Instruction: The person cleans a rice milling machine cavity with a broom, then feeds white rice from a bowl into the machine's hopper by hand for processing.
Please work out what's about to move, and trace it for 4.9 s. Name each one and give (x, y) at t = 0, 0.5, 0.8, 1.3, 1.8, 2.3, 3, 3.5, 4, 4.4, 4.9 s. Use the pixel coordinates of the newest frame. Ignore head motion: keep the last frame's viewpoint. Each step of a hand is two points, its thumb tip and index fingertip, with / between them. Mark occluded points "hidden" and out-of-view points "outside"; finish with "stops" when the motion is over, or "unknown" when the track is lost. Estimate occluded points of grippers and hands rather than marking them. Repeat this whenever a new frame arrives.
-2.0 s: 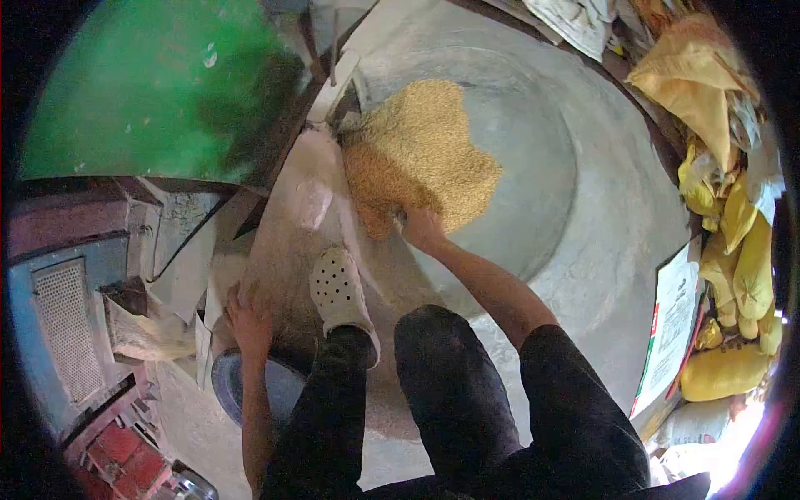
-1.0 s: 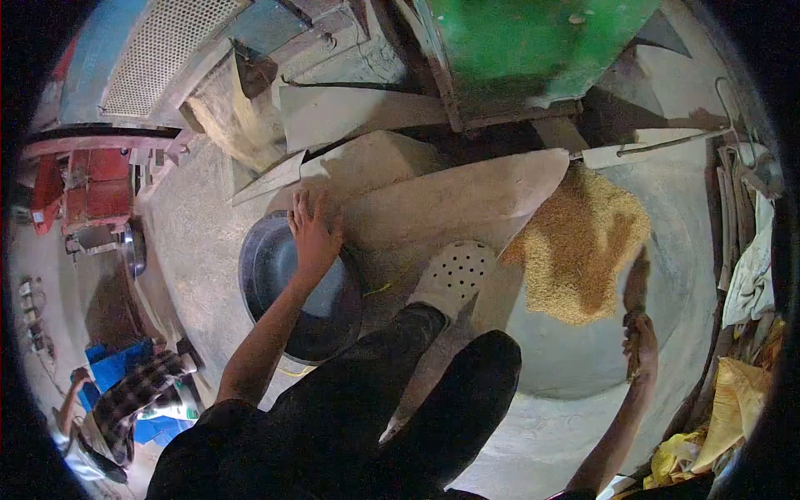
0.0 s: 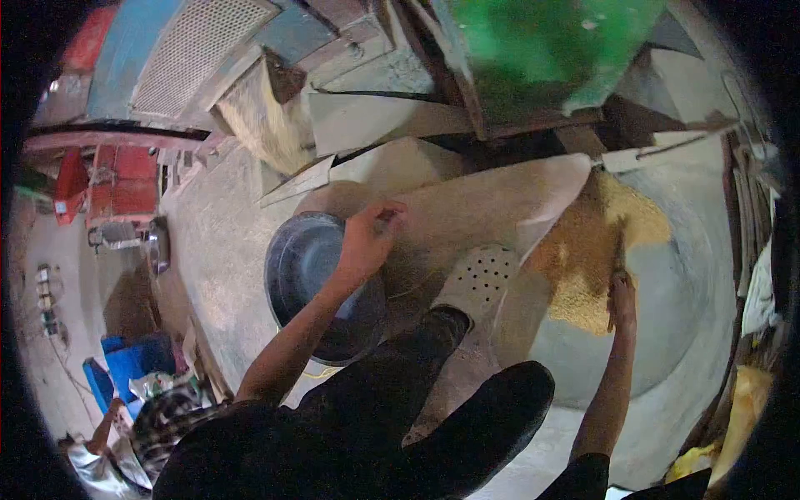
small straw hand broom: (619, 256) (653, 328) (616, 234) (622, 219) (612, 217) (606, 212) (598, 202) (620, 359) (610, 218) (626, 246) (635, 239)
pile of golden paddy grain: (592, 252) (608, 337) (620, 274) (596, 257) (600, 262) (594, 264) (581, 262) (592, 259) (588, 251) (590, 238) (587, 238)
left hand: (401, 218)/(402, 212) outside (473, 284)/(481, 271) (384, 227)/(377, 208) (375, 234)/(367, 221) (374, 234)/(370, 223) (376, 233)/(371, 222) (373, 233)/(368, 222) (375, 232)/(371, 223) (390, 232)/(385, 234) (377, 228)/(374, 223)
right hand: (618, 275)/(615, 276) (644, 339)/(642, 338) (609, 258)/(608, 256) (609, 228)/(608, 230) (605, 224)/(605, 225) (594, 228)/(594, 225) (596, 217)/(598, 212) (599, 363)/(604, 359) (607, 231)/(609, 232) (612, 250)/(612, 251) (617, 228)/(619, 230)

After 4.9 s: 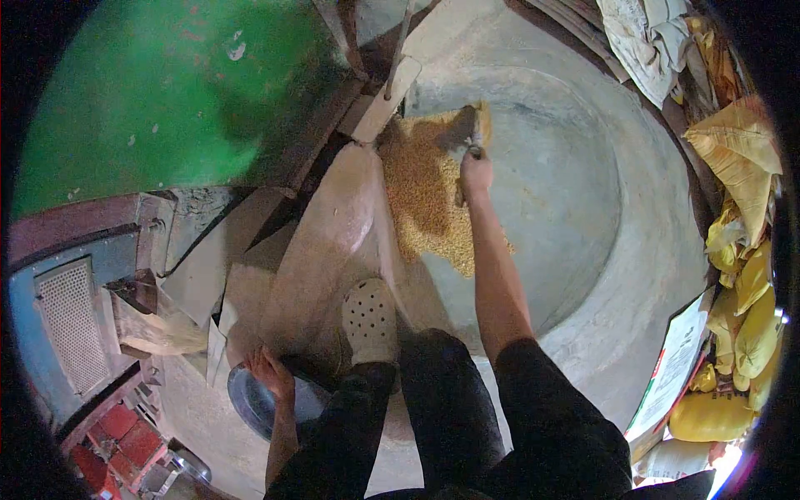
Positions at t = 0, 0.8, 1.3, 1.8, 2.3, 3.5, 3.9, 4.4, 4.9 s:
small straw hand broom: (476, 144) (461, 164) (506, 219) (532, 237) (399, 127) (493, 239) (418, 134) (424, 151) (486, 167)
pile of golden paddy grain: (431, 190) (442, 212) (500, 204) (500, 204) (439, 193) (480, 168) (438, 194) (426, 200) (438, 182)
left hand: (268, 351)/(267, 347) (373, 216)/(369, 205) (490, 231)/(478, 228) (489, 220)/(486, 202) (411, 159)/(402, 149) (477, 234)/(475, 225) (416, 145)/(404, 143) (423, 147)/(421, 158) (476, 168)/(475, 176)
right hand: (450, 153)/(456, 151) (451, 184)/(447, 183) (465, 247)/(495, 248) (540, 264)/(555, 262) (570, 246)/(582, 245) (631, 223)/(647, 237) (630, 222)/(646, 234) (631, 223)/(645, 233) (479, 184)/(482, 185)

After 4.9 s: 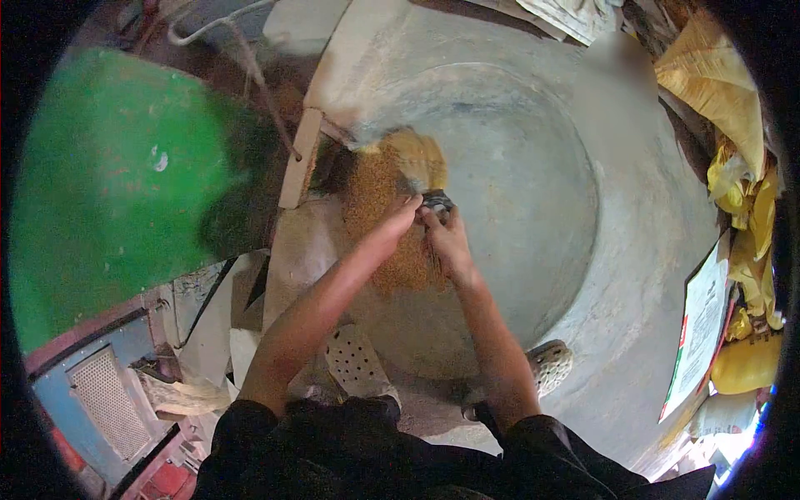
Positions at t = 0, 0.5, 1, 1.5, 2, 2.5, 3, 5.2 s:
small straw hand broom: (429, 187) (377, 183) (379, 188) (438, 182) (406, 174) (414, 252) (372, 197) (374, 198)
pile of golden paddy grain: (381, 219) (375, 235) (373, 238) (377, 229) (370, 236) (369, 220) (357, 226) (362, 179)
left hand: (418, 192)/(422, 198) (283, 177)/(259, 169) (303, 188)/(286, 177) (305, 184)/(288, 176) (303, 188)/(284, 178) (305, 187)/(285, 178) (304, 186)/(285, 178) (306, 189)/(297, 176)
right hand: (421, 211)/(431, 207) (375, 202)/(404, 186) (373, 209)/(386, 193) (404, 207)/(433, 202) (418, 198)/(426, 175) (442, 274)/(416, 252) (395, 214)/(388, 196) (377, 230)/(374, 214)

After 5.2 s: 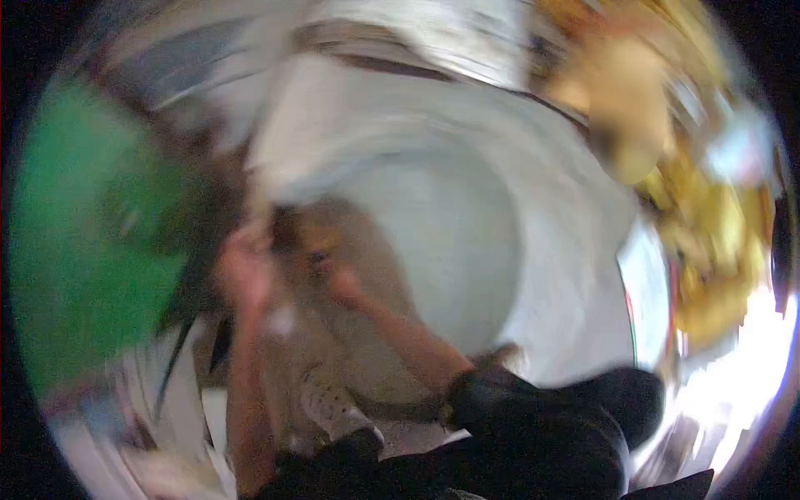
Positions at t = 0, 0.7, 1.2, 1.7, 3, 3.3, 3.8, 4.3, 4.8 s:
small straw hand broom: (318, 250) (325, 266) (339, 312) (301, 237) (303, 245) (308, 254) (314, 238) (307, 251) (310, 251)
pile of golden paddy grain: (306, 234) (316, 235) (324, 237) hidden hidden hidden hidden hidden hidden
right hand: (324, 279)/(319, 265) (343, 308)/(342, 294) (356, 330)/(344, 321) (319, 257)/(316, 240) (310, 266)/(314, 265) (318, 272)/(327, 268) (311, 254)/(316, 258) (314, 263)/(320, 270) (322, 258)/(333, 267)

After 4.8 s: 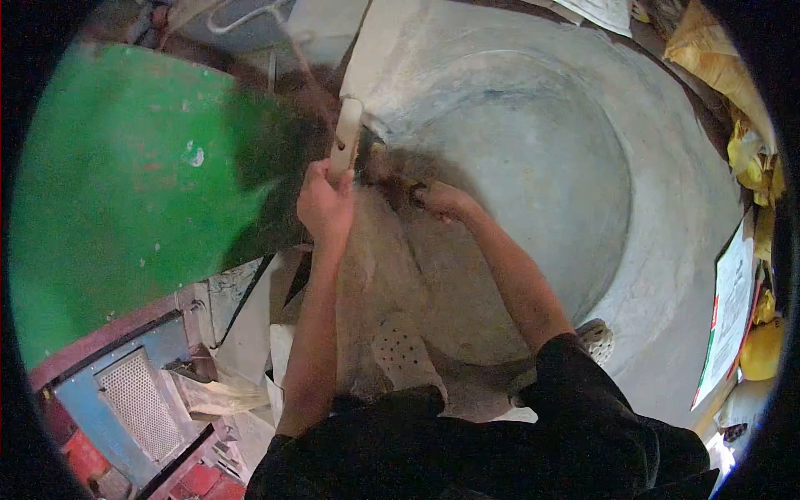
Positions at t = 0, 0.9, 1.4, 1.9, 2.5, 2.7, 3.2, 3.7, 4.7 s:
small straw hand broom: (405, 187) (399, 194) (515, 151) (399, 186) (393, 177) (401, 179) (409, 175) (405, 173) (430, 165)
right hand: (418, 195)/(429, 206) (418, 224)/(427, 201) (543, 176)/(545, 167) (427, 207)/(427, 201) (409, 195)/(414, 190) (420, 187)/(424, 184) (421, 187)/(420, 202) (412, 185)/(415, 196) (436, 193)/(445, 192)

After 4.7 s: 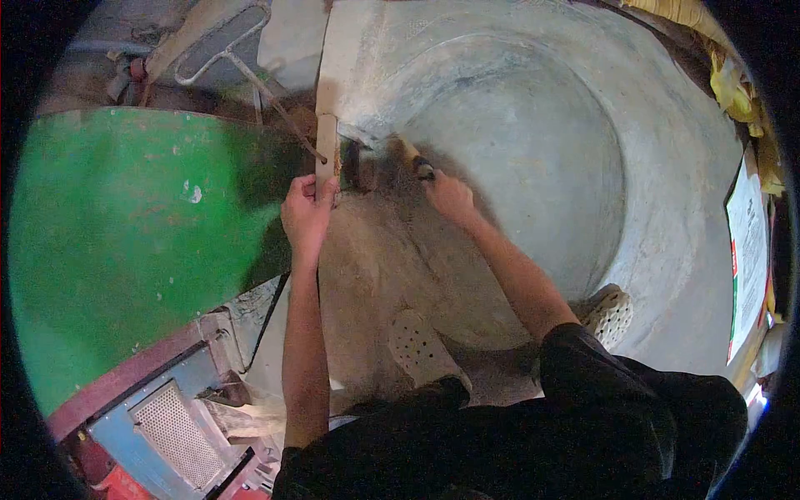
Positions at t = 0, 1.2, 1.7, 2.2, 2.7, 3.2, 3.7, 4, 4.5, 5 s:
small straw hand broom: (416, 162) (393, 182) (392, 186) (450, 213) (401, 167) (393, 182) (419, 174) (508, 182) (485, 191) (485, 191)
black plastic basin: hidden hidden hidden hidden (345, 415) (345, 415) (345, 415) (345, 415) outside hidden
metal gate rod with loop handle: (229, 52) (196, 105) (185, 154) (184, 196) (178, 192) (185, 174) (165, 209) stops
left hand: (333, 180)/(314, 179) (171, 91)/(167, 81) (162, 152)/(151, 143) (164, 211)/(156, 199) (157, 209)/(159, 192) (153, 190)/(166, 171) (228, 307)/(222, 294) (388, 455)/(392, 450) (419, 483)/(420, 474) outside
right hand: (426, 188)/(436, 186) (434, 225)/(432, 210) (447, 201)/(445, 192) (466, 204)/(473, 205) (421, 171)/(431, 170) (408, 201)/(415, 192) (445, 174)/(444, 173) (591, 188)/(574, 169) (699, 313)/(688, 311) unknown

